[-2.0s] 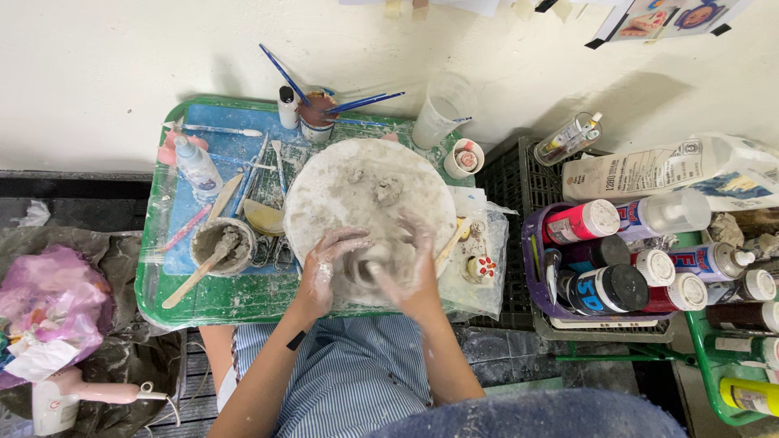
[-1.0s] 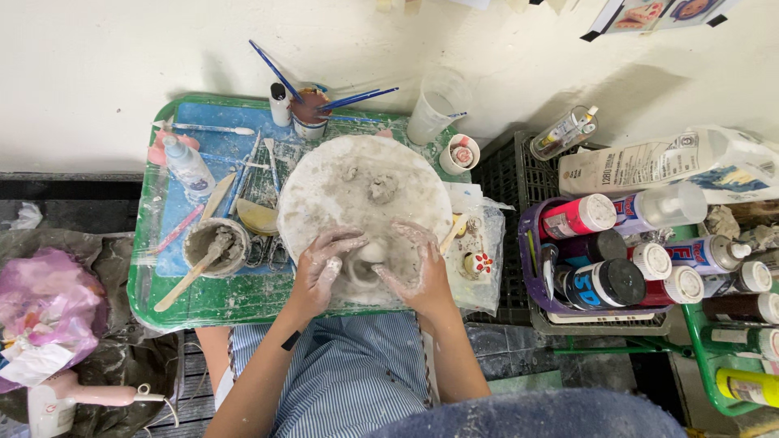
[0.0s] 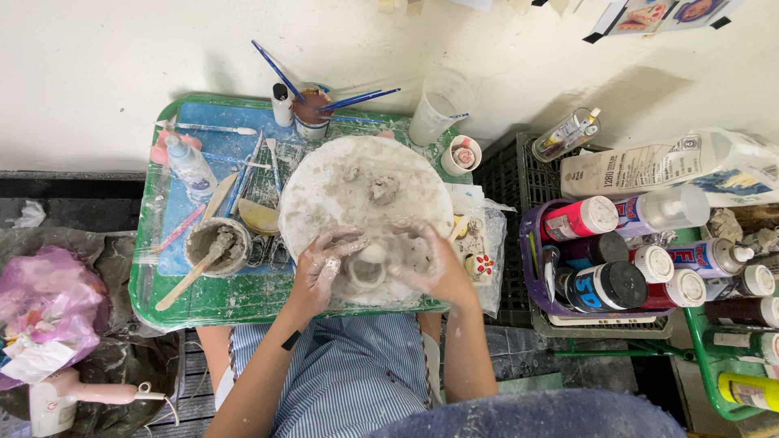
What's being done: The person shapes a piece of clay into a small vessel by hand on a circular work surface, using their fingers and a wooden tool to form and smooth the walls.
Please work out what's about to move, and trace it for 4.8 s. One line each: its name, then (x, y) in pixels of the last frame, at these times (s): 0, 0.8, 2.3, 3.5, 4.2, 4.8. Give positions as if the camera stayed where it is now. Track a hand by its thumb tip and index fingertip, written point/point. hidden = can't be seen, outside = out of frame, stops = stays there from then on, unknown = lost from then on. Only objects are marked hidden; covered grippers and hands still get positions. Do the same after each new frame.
small gray clay vessel: (368, 265) (367, 264) (391, 251) stops
rough lump of gray clay: (382, 189) (382, 189) (353, 183) (373, 179) stops
small pinch of gray clay: hidden hidden hidden (406, 200) (442, 227) (438, 246)
left hand: (338, 256)/(362, 245) (347, 263)/(353, 234) (344, 190)/(331, 186) (367, 221)/(369, 205) (344, 224)/(336, 207) (336, 221)/(336, 201)
right hand: (389, 272)/(396, 223) (386, 266)/(400, 231) (362, 179)/(358, 176) (391, 210)/(393, 195) (436, 225)/(430, 215) (436, 245)/(439, 232)

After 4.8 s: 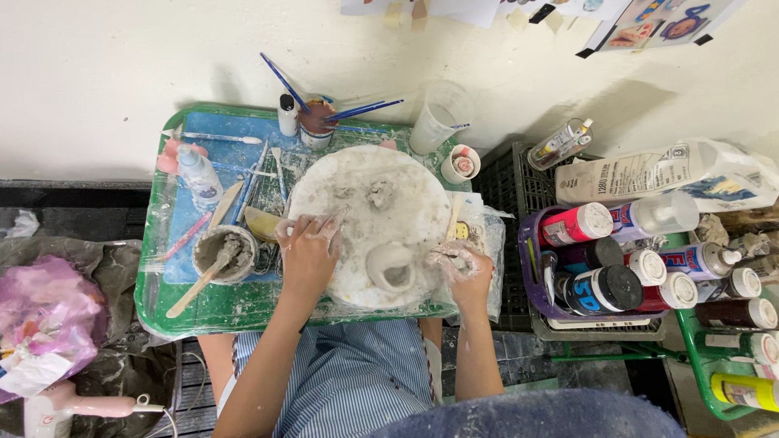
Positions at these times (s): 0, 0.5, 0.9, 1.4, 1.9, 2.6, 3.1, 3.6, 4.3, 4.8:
small pinch of gray clay: (441, 258) (439, 282) (419, 290) (403, 284) (402, 284) (400, 280) (404, 279) (401, 282) (415, 274) (408, 279)
left hand: (339, 234)/(339, 215) (390, 283)/(394, 264) (405, 308)/(404, 294) (395, 300)/(392, 281) (390, 296)/(392, 278) (389, 296)/(386, 277) (372, 287)/(374, 270) (384, 295)/(388, 279) (345, 226)/(340, 215) (340, 226)/(332, 214)
right hand: (438, 257)/(441, 244) (425, 287)/(431, 283) (417, 289)/(417, 290) (407, 290)/(406, 282) (408, 288)/(412, 278) (404, 285)/(406, 275) (403, 284)/(411, 273) (403, 290)/(407, 279) (416, 277)/(417, 268) (407, 285)/(415, 272)

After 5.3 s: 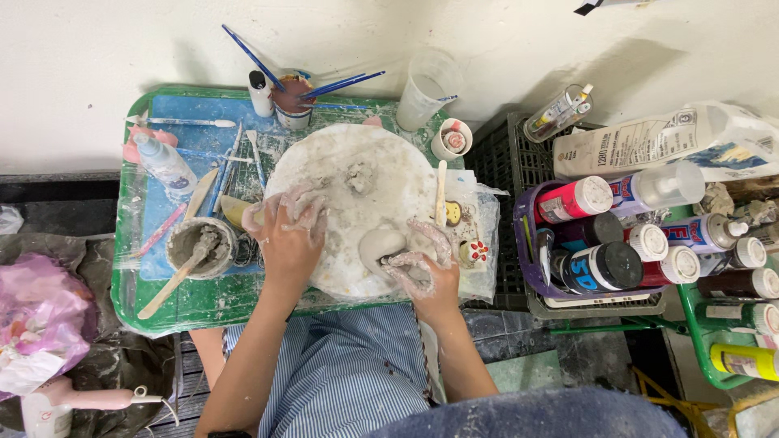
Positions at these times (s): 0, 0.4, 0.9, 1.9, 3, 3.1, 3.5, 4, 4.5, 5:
left hand: (325, 215)/(319, 202) (335, 228)/(333, 213) (376, 268)/(376, 234) (372, 266)/(367, 229) (364, 278)/(362, 243) (365, 278)/(370, 251) (361, 280)/(369, 251) stops
right hand: (391, 271)/(399, 261) (392, 267)/(398, 257) (390, 254)/(412, 229) (389, 262)/(405, 231) (385, 266)/(396, 216) (383, 264)/(395, 221) (388, 267)/(395, 233) stops

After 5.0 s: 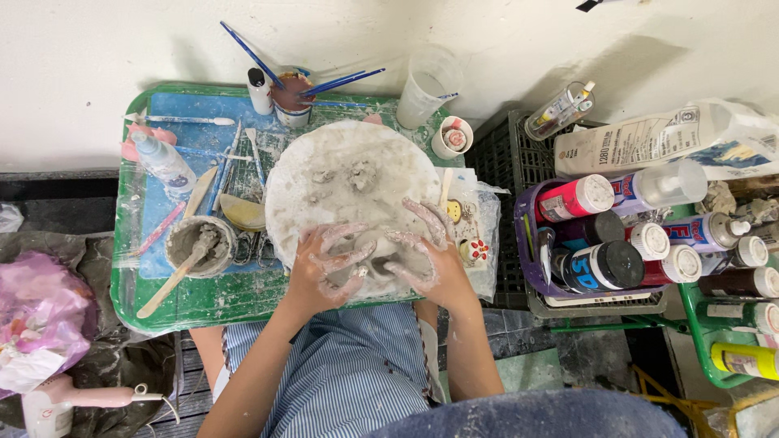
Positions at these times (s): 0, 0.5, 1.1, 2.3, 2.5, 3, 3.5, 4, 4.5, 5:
left hand: (357, 277)/(368, 249) (353, 268)/(355, 240) (350, 283)/(351, 255) (357, 288)/(355, 263) (355, 288)/(354, 264) (351, 286)/(352, 264) (347, 282)/(350, 257) (348, 279)/(351, 258) (363, 277)/(367, 240) (355, 273)/(366, 243)
right hand: (391, 265)/(393, 233) (392, 262)/(411, 217) (383, 264)/(401, 231) (367, 271)/(390, 210) (365, 264)/(393, 202) (377, 255)/(404, 200) (370, 265)/(387, 215) (399, 262)/(412, 229) (388, 261)/(395, 225) (388, 260)/(391, 230)

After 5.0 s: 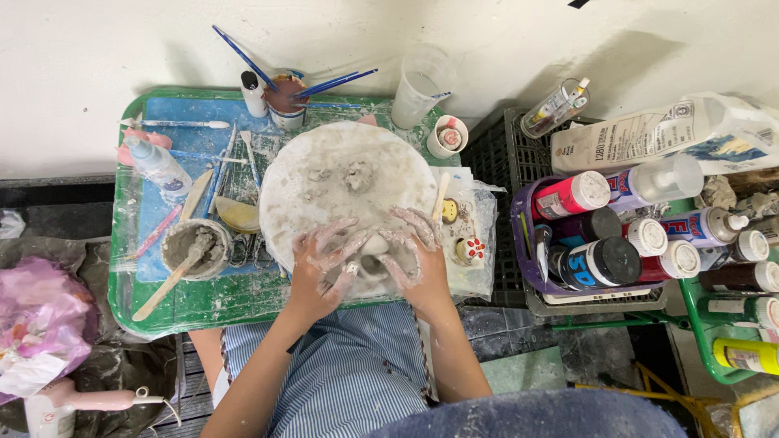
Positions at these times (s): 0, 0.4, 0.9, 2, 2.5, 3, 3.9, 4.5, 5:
left hand: (350, 272)/(360, 242) (349, 276)/(359, 243) (349, 274)/(358, 245) (347, 276)/(357, 246) (343, 270)/(346, 231) (347, 275)/(352, 239) (347, 269)/(351, 236) (348, 269)/(351, 233) (364, 290)/(354, 228)
right hand: (382, 258)/(385, 228) (382, 265)/(390, 227) (381, 260)/(380, 229) (366, 257)/(378, 231) (386, 262)/(386, 220) (400, 251)/(400, 221) (398, 264)/(390, 245) (403, 272)/(386, 251) (406, 284)/(391, 269)

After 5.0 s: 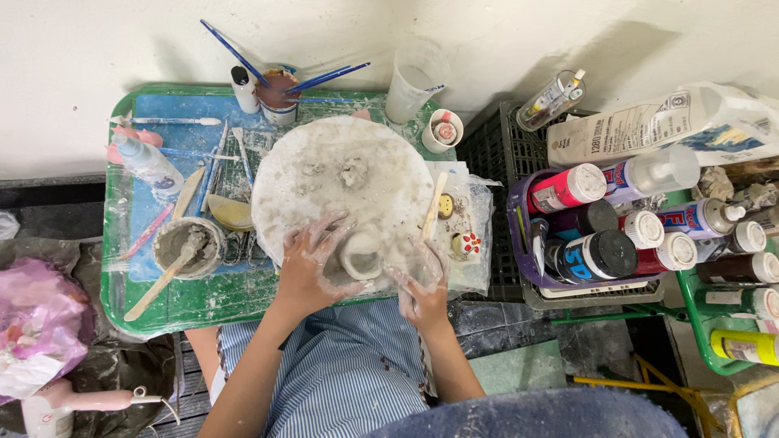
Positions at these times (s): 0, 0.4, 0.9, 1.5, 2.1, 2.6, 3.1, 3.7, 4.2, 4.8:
left hand: (361, 288)/(350, 225) (361, 287)/(351, 226) (361, 291)/(356, 230) (366, 303)/(347, 227) (362, 304)/(348, 230) (303, 219)/(291, 178) (326, 172)/(323, 163) (338, 146)/(345, 129) (360, 270)/(356, 238) (306, 221)/(286, 188)
right hand: (404, 281)/(388, 267) (390, 282)/(383, 260) (378, 266)/(389, 233) (392, 248)/(387, 229) (356, 272)/(355, 246) (365, 206)/(366, 163) (363, 185)/(358, 175) (384, 187)/(385, 177) (387, 181)/(374, 163) (392, 197)/(388, 163)

